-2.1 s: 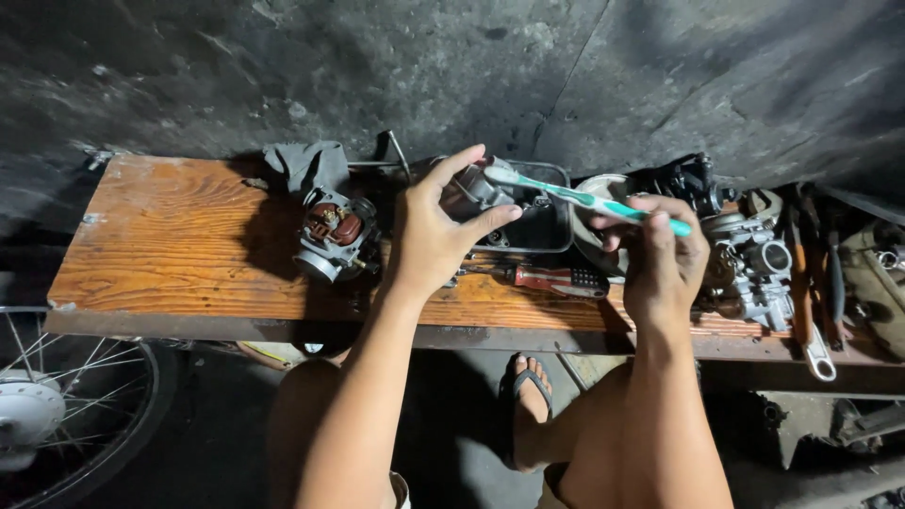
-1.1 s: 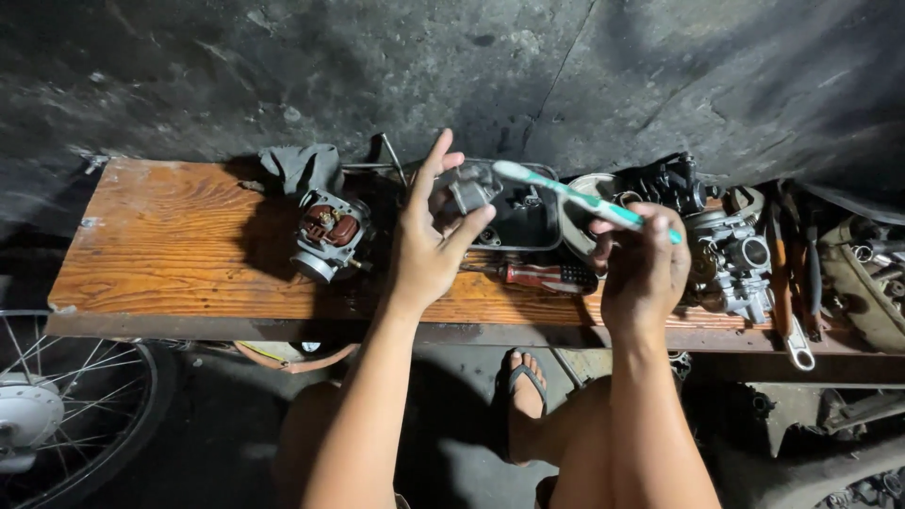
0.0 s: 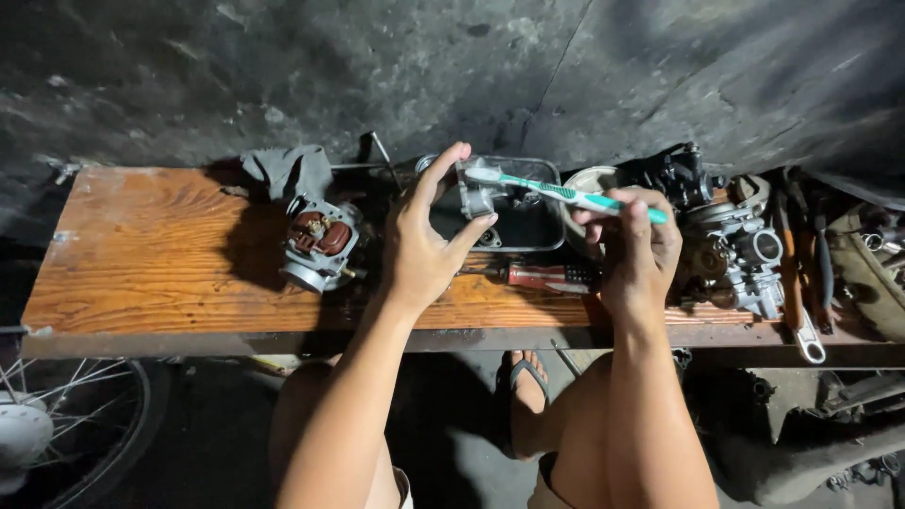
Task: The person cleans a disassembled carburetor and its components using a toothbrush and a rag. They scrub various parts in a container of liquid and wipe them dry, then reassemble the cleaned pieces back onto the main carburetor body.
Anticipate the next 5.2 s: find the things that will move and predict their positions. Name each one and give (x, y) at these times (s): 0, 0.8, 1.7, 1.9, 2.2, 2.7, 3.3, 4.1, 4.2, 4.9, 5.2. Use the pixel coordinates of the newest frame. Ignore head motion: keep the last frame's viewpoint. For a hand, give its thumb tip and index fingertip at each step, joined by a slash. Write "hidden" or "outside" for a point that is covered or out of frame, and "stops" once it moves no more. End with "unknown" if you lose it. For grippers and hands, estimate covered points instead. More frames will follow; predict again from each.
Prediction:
green and white toothbrush: (567, 195) (555, 198) (586, 189) (567, 204) (567, 209) (573, 199) (572, 208) (567, 190) (567, 208) (566, 188) (562, 200)
left hand: (500, 220)/(465, 146) (487, 221)/(454, 146) (483, 219)/(449, 147) (485, 217)/(445, 154) (495, 219)/(451, 152) (490, 217)/(454, 148) (476, 215)/(459, 168) (485, 204)/(451, 144) (482, 207)/(450, 141) (489, 209)/(455, 137) (487, 207)/(457, 137)
right hand: (646, 204)/(618, 195) (635, 204)/(607, 199) (661, 201)/(636, 192) (645, 208)/(619, 203) (643, 208)/(617, 205) (652, 204)/(627, 198) (627, 199)/(610, 205) (650, 209)/(623, 201) stops

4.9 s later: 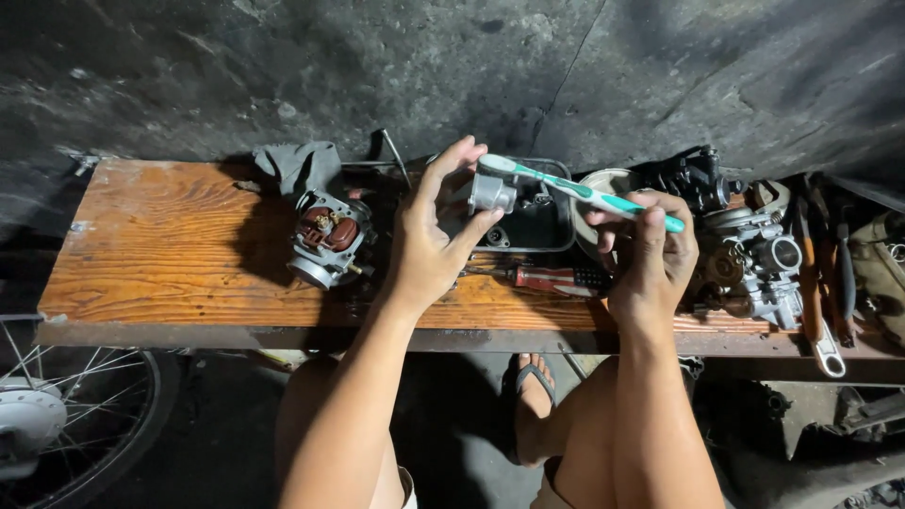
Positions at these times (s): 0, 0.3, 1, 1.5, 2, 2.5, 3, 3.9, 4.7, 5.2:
green and white toothbrush: (583, 192) (578, 204) (573, 197) (584, 194) (579, 185) (575, 219) (610, 191) (594, 198) (574, 189) (585, 175)
gray metal carburetor float bowl: (491, 194) (488, 191) (489, 198) (493, 197) (489, 190) (481, 186) (475, 191) (469, 174) (481, 182) (476, 182)
left hand: (503, 212)/(470, 139) (501, 210)/(473, 140) (502, 215)/(473, 143) (500, 223)/(486, 155) (510, 219)/(483, 196) (489, 216)/(481, 191) (477, 213)/(485, 182) (496, 208)/(452, 141) (504, 203)/(467, 147) (488, 218)/(462, 128)
right hand: (664, 213)/(638, 202) (663, 217)/(635, 209) (652, 213)/(628, 206) (661, 214)/(638, 207) (658, 207)/(635, 198) (619, 213)/(610, 215) (694, 217)/(666, 206) (675, 211)/(658, 210) (659, 204)/(634, 194) (663, 195)/(644, 189)

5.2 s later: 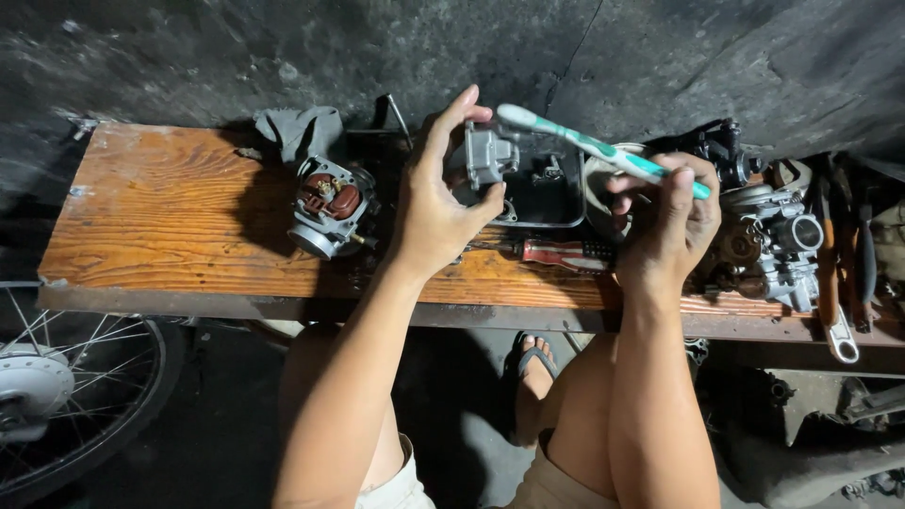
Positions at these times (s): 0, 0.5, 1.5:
green and white toothbrush: (604, 150) (604, 154) (628, 173)
left hand: (500, 194)/(476, 94) (502, 186)/(485, 115) (505, 180)/(460, 103)
right hand: (687, 172)/(667, 166) (684, 173)/(665, 171) (716, 182)/(695, 185)

